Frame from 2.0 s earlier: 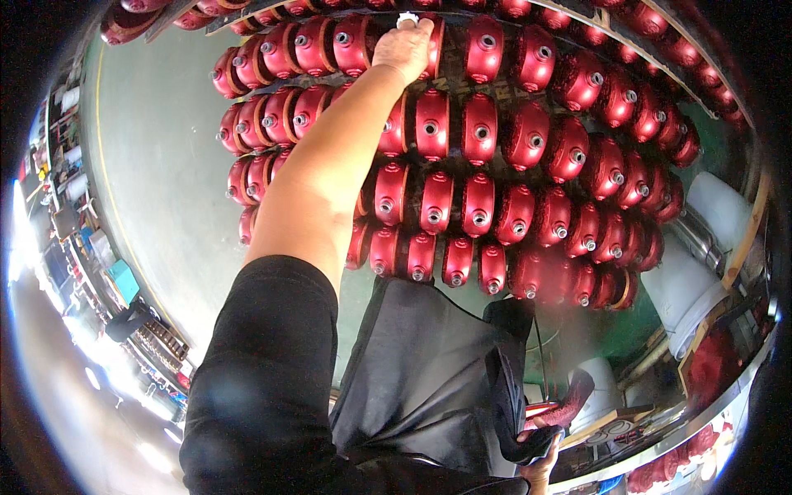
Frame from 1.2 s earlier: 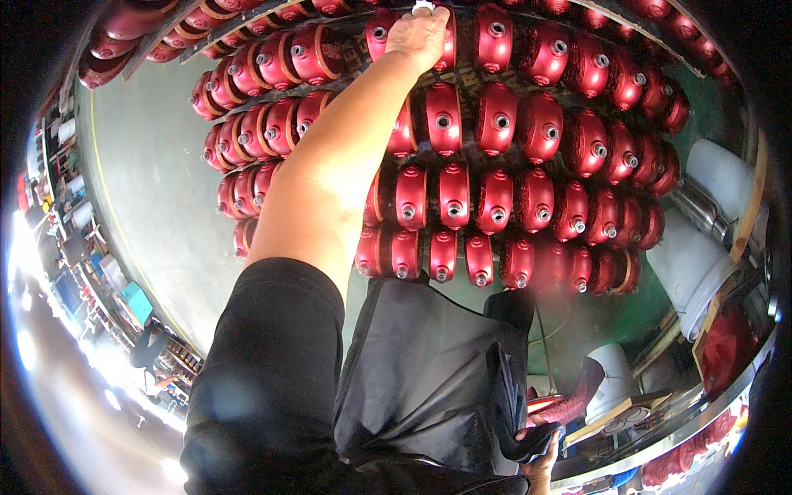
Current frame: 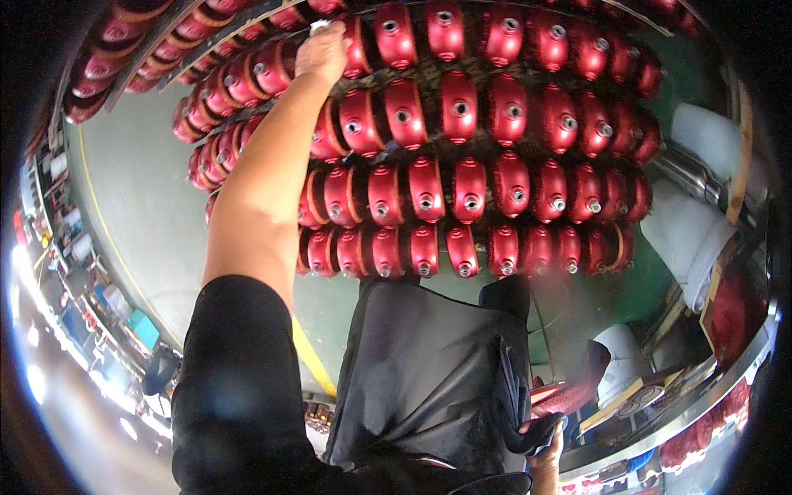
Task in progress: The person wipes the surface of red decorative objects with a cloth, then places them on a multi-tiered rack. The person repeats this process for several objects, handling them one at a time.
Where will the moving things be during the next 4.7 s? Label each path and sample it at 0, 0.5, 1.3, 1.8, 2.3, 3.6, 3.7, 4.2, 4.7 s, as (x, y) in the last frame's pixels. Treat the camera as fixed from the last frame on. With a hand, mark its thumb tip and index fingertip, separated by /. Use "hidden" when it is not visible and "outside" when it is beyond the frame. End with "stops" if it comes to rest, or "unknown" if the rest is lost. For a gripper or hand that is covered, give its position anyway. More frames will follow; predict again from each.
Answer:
dark blue cloth: (532, 431) (522, 418) (601, 468) (655, 473) (678, 465) (695, 451) (695, 451) (676, 454) (628, 458)
round red bottle with gold rim: hidden hidden (694, 425) (709, 418) (697, 452) (705, 425) (704, 423) (670, 419) (593, 460)
left hand: (350, 39)/(340, 31) (441, 63)/(432, 33) (695, 453)/(704, 448) unknown
right hand: (564, 425)/(535, 410) (551, 429)/(522, 414) (609, 470)/(603, 454) (643, 492)/(655, 464) (687, 467)/(696, 439) (705, 450)/(708, 431) (707, 447)/(708, 431) (692, 451)/(689, 430) (644, 458)/(637, 433)

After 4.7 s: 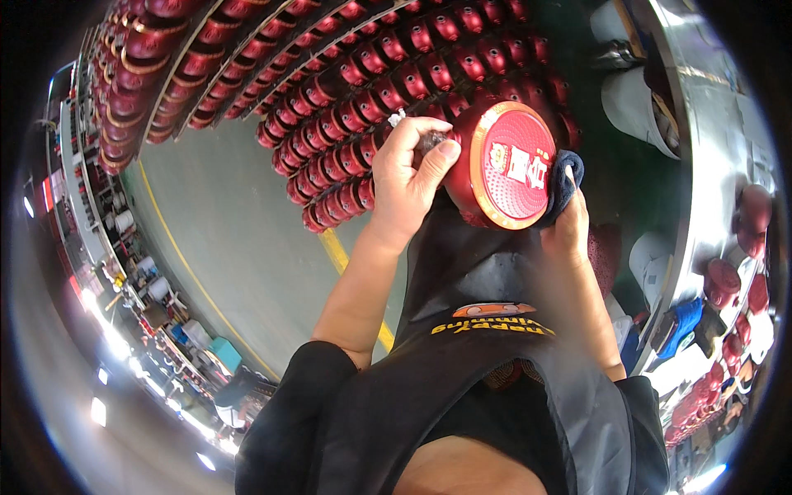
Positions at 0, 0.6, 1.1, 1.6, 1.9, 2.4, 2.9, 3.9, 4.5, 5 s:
dark blue cloth: (563, 183) (498, 237) (518, 274) (521, 276) (522, 276) (517, 272) (515, 282) (531, 293) (540, 303) (541, 311)
round red bottle with gold rim: (497, 163) (347, 120) (327, 75) (342, 80) (344, 79) (323, 90) stops
left hand: (456, 142)/(446, 131) (327, 128)/(313, 129) (317, 71)/(310, 74) (336, 74)/(329, 75) (339, 75)/(332, 77) (276, 124)/(265, 128) (328, 87)/(313, 76) (423, 50)/(412, 31) (474, 34)/(467, 14) (481, 37)/(472, 18)
right hand: (568, 169)/(547, 157) (532, 214)/(503, 215) (524, 275)/(525, 277) (522, 274)/(528, 282) (524, 273)/(529, 280) (523, 268)/(525, 276) (529, 276)/(525, 282) (557, 295)/(537, 296) (544, 323)/(544, 307) (553, 317)/(541, 324)

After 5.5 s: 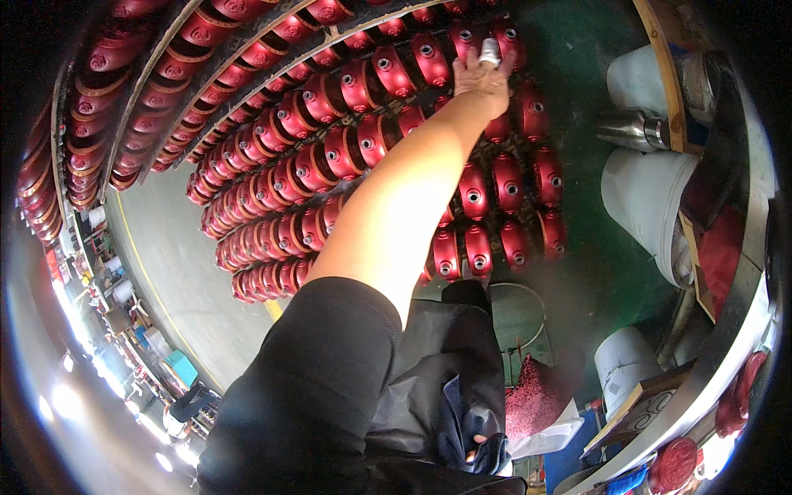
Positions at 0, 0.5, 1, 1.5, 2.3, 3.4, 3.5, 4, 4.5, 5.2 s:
dark blue cloth: (470, 436) (479, 438) (485, 436) (487, 433) (462, 425) (432, 424) (434, 424) (434, 430) (445, 432) (457, 437)
left hand: (510, 89)/(510, 51) (486, 69)/(471, 35) (384, 80)/(355, 57) (312, 112)/(285, 97) (250, 151)/(228, 143) (250, 220)/(234, 203) (253, 212)/(237, 196) (302, 196)/(288, 170) (382, 174)/(377, 140) (495, 207)/(497, 173)
right hand: (475, 452)/(477, 442) (484, 445)/(493, 445) (490, 442)/(499, 436) (487, 439)/(497, 433) (460, 432)/(472, 426) (432, 442)/(443, 428) (434, 443)/(446, 429) (453, 435)/(448, 428) (473, 439)/(455, 435) (491, 448)/(466, 433)

